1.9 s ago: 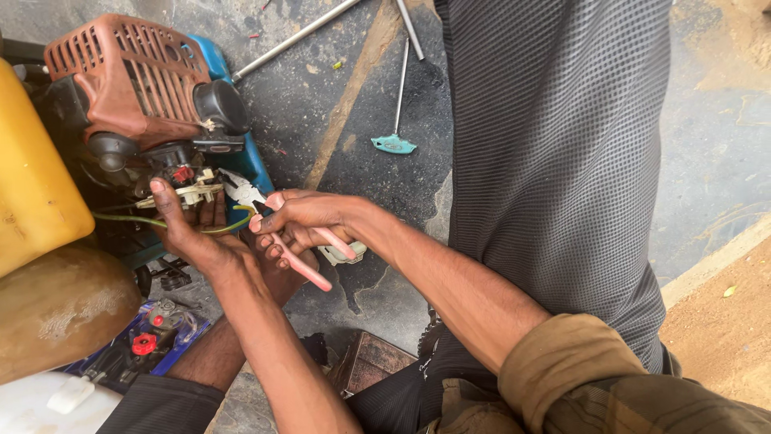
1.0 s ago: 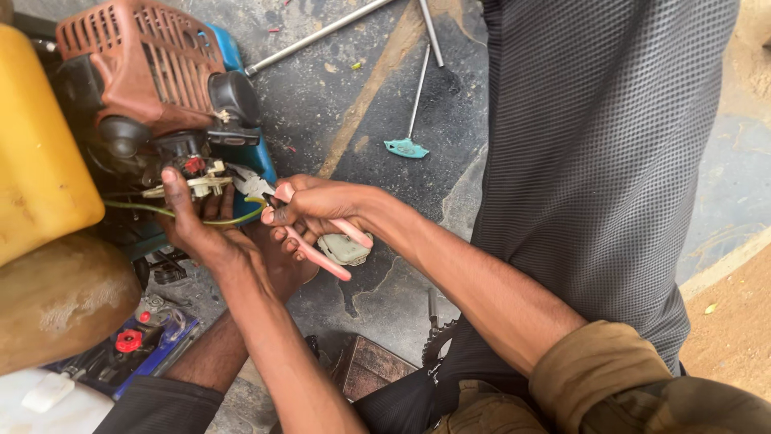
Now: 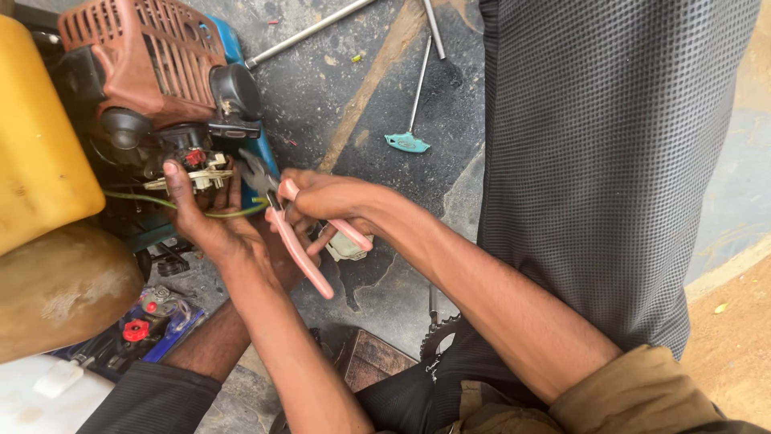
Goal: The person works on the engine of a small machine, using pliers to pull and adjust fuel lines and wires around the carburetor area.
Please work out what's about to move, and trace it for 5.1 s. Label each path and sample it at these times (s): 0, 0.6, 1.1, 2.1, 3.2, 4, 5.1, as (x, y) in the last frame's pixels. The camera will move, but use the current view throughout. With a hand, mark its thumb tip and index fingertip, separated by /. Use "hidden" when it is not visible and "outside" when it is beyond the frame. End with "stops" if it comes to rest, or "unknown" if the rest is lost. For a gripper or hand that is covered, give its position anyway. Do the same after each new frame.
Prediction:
pink-handled pliers: (286, 206) (287, 201) (286, 205) (278, 212) (331, 187) (338, 183) (286, 213)
green fuel hose: (181, 209) (181, 209) (181, 209) (181, 209) (172, 195) (180, 182) (164, 174)
left hand: (167, 176)/(173, 162) (177, 172)/(182, 162) (172, 174)/(179, 164) (180, 177)/(174, 173) (230, 194)/(221, 181) (241, 159)/(221, 151) (249, 161)/(218, 148)
right hand: (288, 219)/(278, 204) (287, 209)/(279, 202) (271, 213)/(270, 204) (267, 227)/(265, 203) (335, 202)/(324, 169) (342, 198)/(335, 159) (299, 230)/(274, 196)

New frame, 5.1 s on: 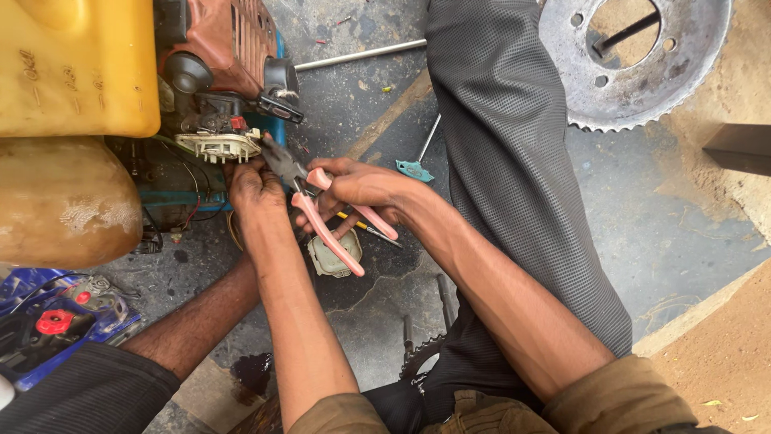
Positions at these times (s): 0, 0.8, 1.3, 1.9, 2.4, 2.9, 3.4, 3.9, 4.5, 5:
right hand: (324, 209)/(301, 178) (318, 198)/(311, 158) (308, 194)/(301, 168) (297, 202)/(298, 184) (299, 199)/(303, 187) (299, 201)/(302, 185) (305, 204)/(305, 182) stops

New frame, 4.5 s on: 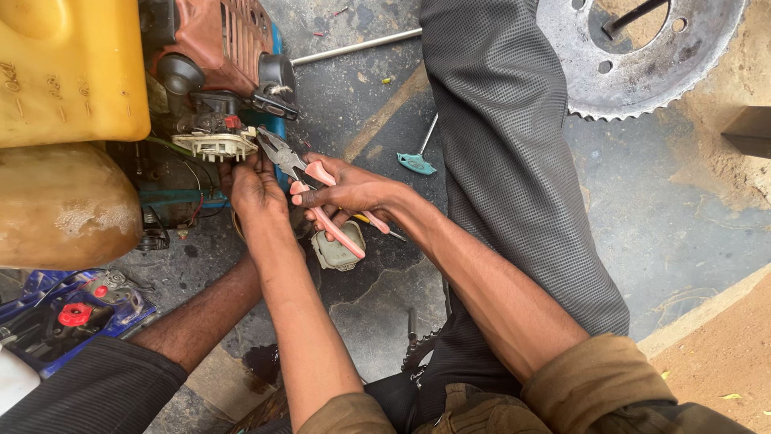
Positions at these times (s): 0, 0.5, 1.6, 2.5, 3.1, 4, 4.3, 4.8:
left hand: (248, 159)/(224, 144) (254, 159)/(224, 143) (256, 157)/(225, 141) (257, 158)/(223, 142) (256, 157)/(224, 141) (212, 157)/(232, 126) (198, 147)/(225, 122) (215, 134)/(224, 121)
right hand: (295, 202)/(295, 180) (295, 203)/(294, 180) (295, 204)/(295, 183) (293, 202)/(293, 181) (291, 201)/(292, 180) (299, 204)/(298, 177) (300, 205)/(294, 173) (306, 202)/(303, 153)

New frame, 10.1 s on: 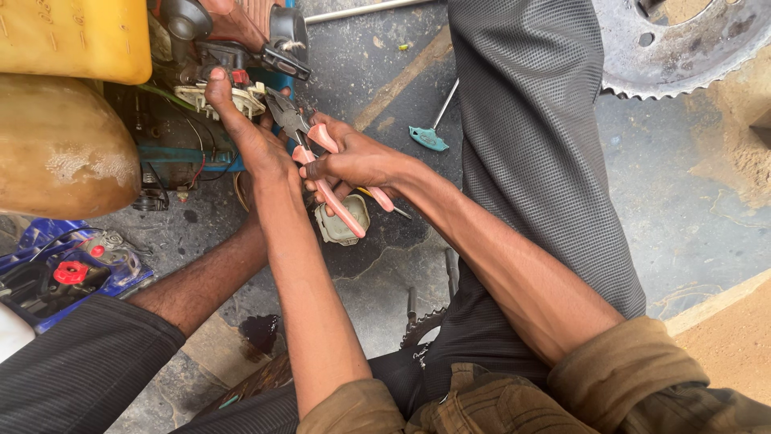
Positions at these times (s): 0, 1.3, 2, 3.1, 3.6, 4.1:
pink-handled pliers: (312, 147) (316, 145) (312, 147) (317, 145) (344, 161) (344, 189)
green fuel hose: (172, 98) (172, 98) (172, 98) (172, 98) (184, 122) (216, 143)
left hand: (218, 84)/(236, 73) (220, 86)/(234, 75) (217, 85)/(235, 69) (210, 131)/(241, 91) (262, 129)/(254, 113) (279, 138)/(267, 132)
right hand: (304, 170)/(300, 140) (311, 171)/(305, 137) (309, 172)/(302, 120) (311, 169)/(307, 145) (345, 177)/(337, 153) (345, 205)/(327, 161)

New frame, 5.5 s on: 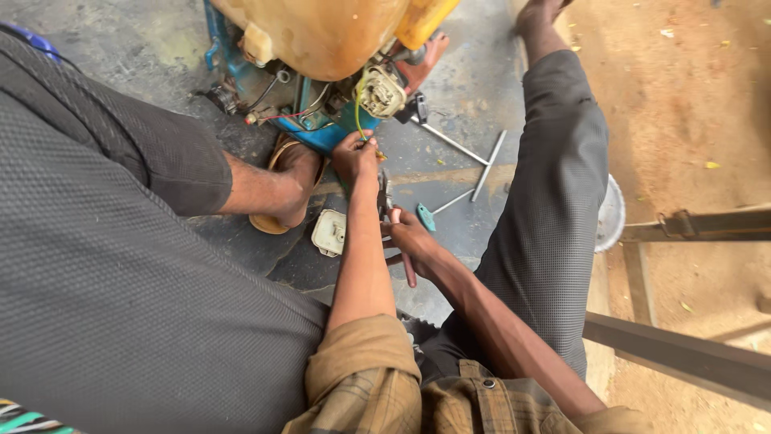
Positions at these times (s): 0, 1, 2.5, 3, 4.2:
pink-handled pliers: (392, 222) (404, 197) (414, 178) stops
green fuel hose: (358, 111) (347, 112) (379, 108) (380, 115) (361, 103)
left hand: (374, 141)/(370, 133) (382, 139)/(382, 136) (405, 131)/(402, 126) (404, 128)/(402, 127) (389, 130)/(387, 128)
right hand: (381, 223)/(381, 212) (398, 199)/(391, 196) (406, 170)/(400, 180) stops

